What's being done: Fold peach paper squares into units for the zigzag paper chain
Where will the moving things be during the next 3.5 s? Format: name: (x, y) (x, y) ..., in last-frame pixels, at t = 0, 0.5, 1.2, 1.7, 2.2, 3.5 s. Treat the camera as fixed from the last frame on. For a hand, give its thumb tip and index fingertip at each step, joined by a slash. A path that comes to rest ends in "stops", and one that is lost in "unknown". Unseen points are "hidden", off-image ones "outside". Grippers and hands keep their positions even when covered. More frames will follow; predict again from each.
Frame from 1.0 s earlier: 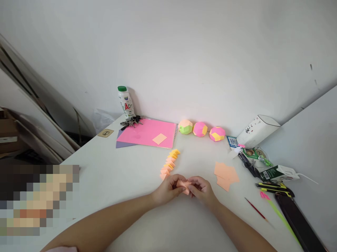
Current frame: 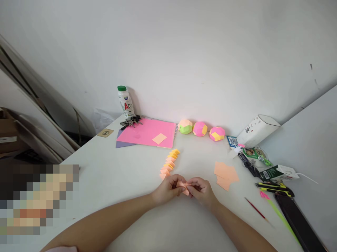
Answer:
left hand: (187, 187)/(185, 185) (187, 187)/(186, 185) (187, 187)/(188, 188) (187, 187)/(188, 191) (186, 187)/(190, 188) (186, 187)/(188, 190)

